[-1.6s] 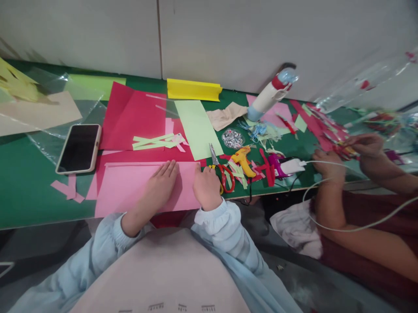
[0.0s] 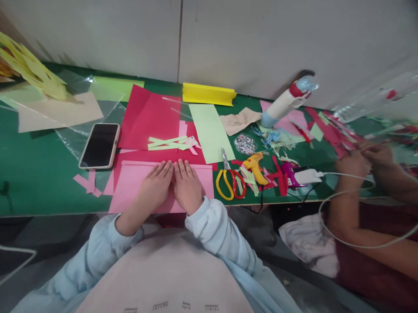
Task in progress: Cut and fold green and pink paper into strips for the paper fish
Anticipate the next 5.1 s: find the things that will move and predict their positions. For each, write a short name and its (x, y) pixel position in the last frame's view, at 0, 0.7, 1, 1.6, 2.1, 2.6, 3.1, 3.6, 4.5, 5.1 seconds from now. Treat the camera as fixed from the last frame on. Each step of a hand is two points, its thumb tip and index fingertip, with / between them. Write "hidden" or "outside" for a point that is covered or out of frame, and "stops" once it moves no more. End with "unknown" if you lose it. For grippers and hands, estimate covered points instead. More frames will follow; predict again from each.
left hand: (165, 179)/(171, 166) (163, 178)/(162, 164) (152, 176)/(149, 162) (138, 175)/(132, 161) (156, 176)/(155, 162) (169, 177)/(174, 164) (172, 177)/(176, 164) (174, 178)/(181, 165) (179, 177)/(183, 165) (186, 179)/(189, 166)
right hand: (174, 178)/(175, 163) (171, 178)/(179, 163) (171, 178)/(179, 163) (171, 179)/(179, 163) (172, 178)/(179, 163) (179, 178)/(183, 164) (185, 178)/(192, 165) (182, 177)/(185, 163) (190, 181)/(190, 166) (194, 183)/(195, 168)

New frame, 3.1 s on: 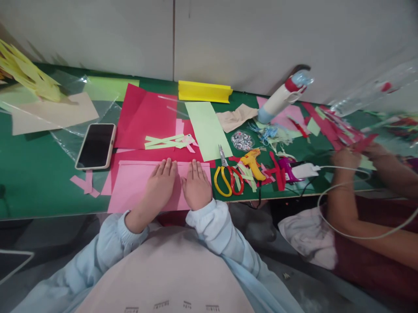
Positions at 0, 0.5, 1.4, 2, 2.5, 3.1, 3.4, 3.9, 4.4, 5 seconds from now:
left hand: (170, 175)/(174, 163) (172, 176)/(178, 163) (177, 175)/(181, 163) (184, 177)/(187, 165) (185, 177)/(189, 165) (183, 177)/(188, 165) (182, 177)/(185, 164) (174, 178)/(174, 163) (162, 177)/(161, 162) (137, 178)/(131, 161)
right hand: (183, 176)/(190, 163) (180, 175)/(183, 161) (188, 178)/(188, 164) (192, 181)/(193, 166) (193, 180)/(194, 166) (189, 176)/(190, 162) (191, 177)/(193, 162) (196, 177)/(200, 163) stops

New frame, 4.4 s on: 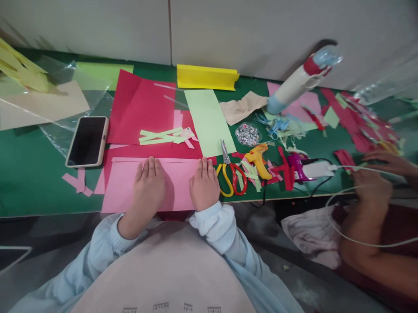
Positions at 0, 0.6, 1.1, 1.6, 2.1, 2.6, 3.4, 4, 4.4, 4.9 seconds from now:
pink paper sheet with folded edge: (159, 184) (159, 184) (159, 184) (150, 180) (160, 192) (151, 195) (147, 207) (127, 223) (125, 224) (123, 229)
left hand: (158, 176)/(157, 158) (132, 176)/(125, 157) (125, 173)/(121, 156) (138, 194)/(143, 179) (145, 209)/(156, 195) (112, 180)/(107, 164) unknown
right hand: (195, 176)/(200, 160) (195, 176)/(200, 160) (199, 171)/(203, 159) (174, 172)/(170, 156) (169, 173)/(172, 168) (169, 171)/(165, 169) (114, 194)/(118, 173) (102, 206)/(108, 197) (101, 210)/(104, 204) (130, 196)/(123, 190)

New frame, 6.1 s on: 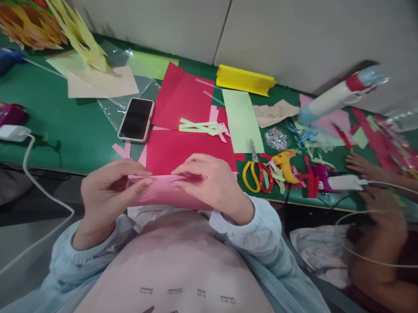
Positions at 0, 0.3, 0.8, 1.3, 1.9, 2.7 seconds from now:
left hand: (150, 178)/(148, 178) (156, 182)/(156, 179) (157, 183)/(155, 182) (150, 179)/(146, 180) (143, 175)/(138, 175) (153, 177)/(156, 179)
right hand: (173, 181)/(173, 177) (176, 179)/(172, 182) (163, 181)/(162, 185) (162, 182)/(163, 180) (170, 180)/(169, 179) (190, 174)/(180, 169)

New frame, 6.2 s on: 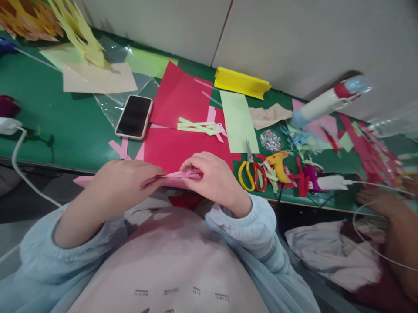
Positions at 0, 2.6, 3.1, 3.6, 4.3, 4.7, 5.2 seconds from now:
pink paper sheet with folded edge: (161, 181) (162, 187) (163, 181) (163, 182) (167, 189) (168, 187) (169, 184)
right hand: (183, 176)/(183, 174) (196, 174)/(197, 177) (203, 176)/(201, 170) (193, 175)/(190, 176) (198, 174)/(195, 177) (205, 171)/(202, 172) (212, 166)/(209, 167)

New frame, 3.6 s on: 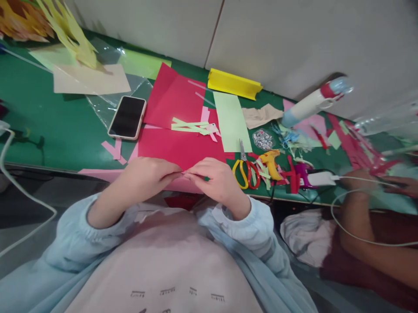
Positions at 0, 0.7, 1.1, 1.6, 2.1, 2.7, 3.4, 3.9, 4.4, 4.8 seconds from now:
pink paper sheet with folded edge: (157, 182) (160, 189) (162, 186) (163, 183) (170, 188) (180, 175) (164, 176) (160, 162) (162, 86) (190, 140)
left hand: (176, 171)/(173, 177) (175, 175)/(171, 183) (173, 174)/(166, 182) (166, 171)/(160, 180) (149, 168)/(149, 174) (136, 153)/(134, 156) (129, 152)/(125, 153) (117, 134)/(115, 135) (136, 124)/(140, 116) (187, 173)/(190, 172)
right hand: (186, 174)/(184, 175) (191, 173)/(189, 176) (198, 170)/(196, 171) (205, 164)/(203, 166) (218, 163)/(215, 165) (235, 158)/(233, 161) (204, 142)/(195, 137) (223, 132)/(216, 124) (213, 144)/(203, 146) (192, 164)/(195, 176)

